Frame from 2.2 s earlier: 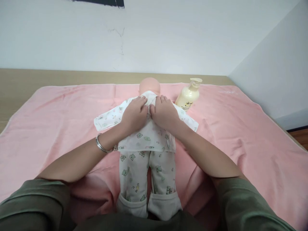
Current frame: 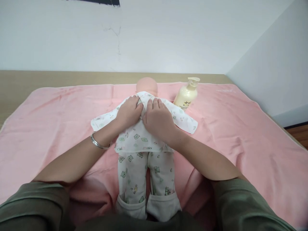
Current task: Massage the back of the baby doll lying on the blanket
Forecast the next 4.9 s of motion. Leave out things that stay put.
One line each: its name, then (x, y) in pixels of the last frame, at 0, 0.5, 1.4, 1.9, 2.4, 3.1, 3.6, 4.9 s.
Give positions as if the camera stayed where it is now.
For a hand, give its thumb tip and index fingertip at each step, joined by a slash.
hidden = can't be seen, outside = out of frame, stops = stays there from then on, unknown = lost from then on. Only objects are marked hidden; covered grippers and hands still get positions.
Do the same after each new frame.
left hand: (140, 103)/(142, 105) (141, 103)/(143, 102) (145, 107)/(148, 101) (136, 102)/(141, 97) (139, 105)/(144, 102) (140, 105)/(145, 104) (160, 93)/(165, 86) (127, 69)/(142, 69)
right hand: (146, 111)/(150, 99) (146, 110)/(148, 100) (151, 99)/(154, 97) (147, 104)/(144, 95) (145, 107)/(141, 97) (145, 107)/(140, 100) (192, 67)/(184, 48) (182, 76)/(181, 86)

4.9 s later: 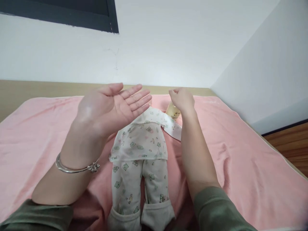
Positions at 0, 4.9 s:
right hand: (171, 90)/(171, 99) (129, 122)/(125, 84)

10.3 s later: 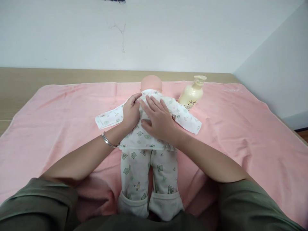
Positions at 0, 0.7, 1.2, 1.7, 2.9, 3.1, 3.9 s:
left hand: (138, 101)/(142, 94) (138, 103)/(143, 95) (138, 103)/(143, 96) (138, 103)/(142, 94) (148, 106)/(145, 97) (149, 108)/(145, 97) (146, 100)/(148, 98)
right hand: (144, 119)/(138, 101) (146, 114)/(143, 102) (149, 111)/(152, 99) (152, 105)/(157, 94) (154, 100)/(157, 90) (155, 102)/(159, 93) (151, 112)/(153, 101)

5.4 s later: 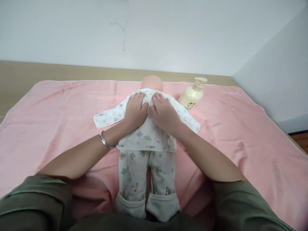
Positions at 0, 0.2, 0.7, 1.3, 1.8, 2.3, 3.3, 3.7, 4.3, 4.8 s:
left hand: (145, 101)/(145, 94) (145, 101)/(145, 94) (149, 108)/(149, 97) (149, 107)/(149, 97) (149, 107)/(150, 99) (147, 101)/(149, 100) (145, 102)/(145, 94) (145, 102)/(145, 95) (145, 102)/(146, 95) (149, 108)/(148, 98)
right hand: (151, 107)/(151, 96) (153, 102)/(154, 91) (154, 104)/(153, 92) (153, 103)/(154, 92) (154, 104)/(152, 96) (152, 108)/(150, 98) (152, 104)/(153, 93) (152, 105)/(153, 93) (152, 106)/(154, 94) (151, 103)/(156, 91)

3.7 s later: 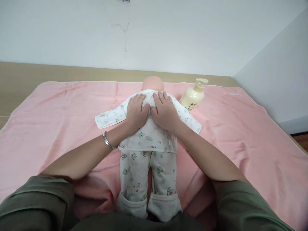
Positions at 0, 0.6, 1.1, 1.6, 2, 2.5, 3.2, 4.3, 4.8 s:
left hand: (146, 103)/(146, 95) (147, 103)/(147, 96) (150, 109)/(149, 98) (145, 103)/(148, 96) (146, 105)/(147, 96) (147, 105)/(146, 95) (147, 106)/(148, 98) (147, 103)/(147, 97) (147, 106)/(148, 98)
right hand: (153, 106)/(154, 94) (153, 107)/(155, 95) (153, 104)/(157, 92) (151, 111)/(152, 100) (152, 105)/(155, 93) (151, 105)/(155, 93) (152, 107)/(157, 95) (152, 110)/(152, 101) (153, 105)/(156, 95)

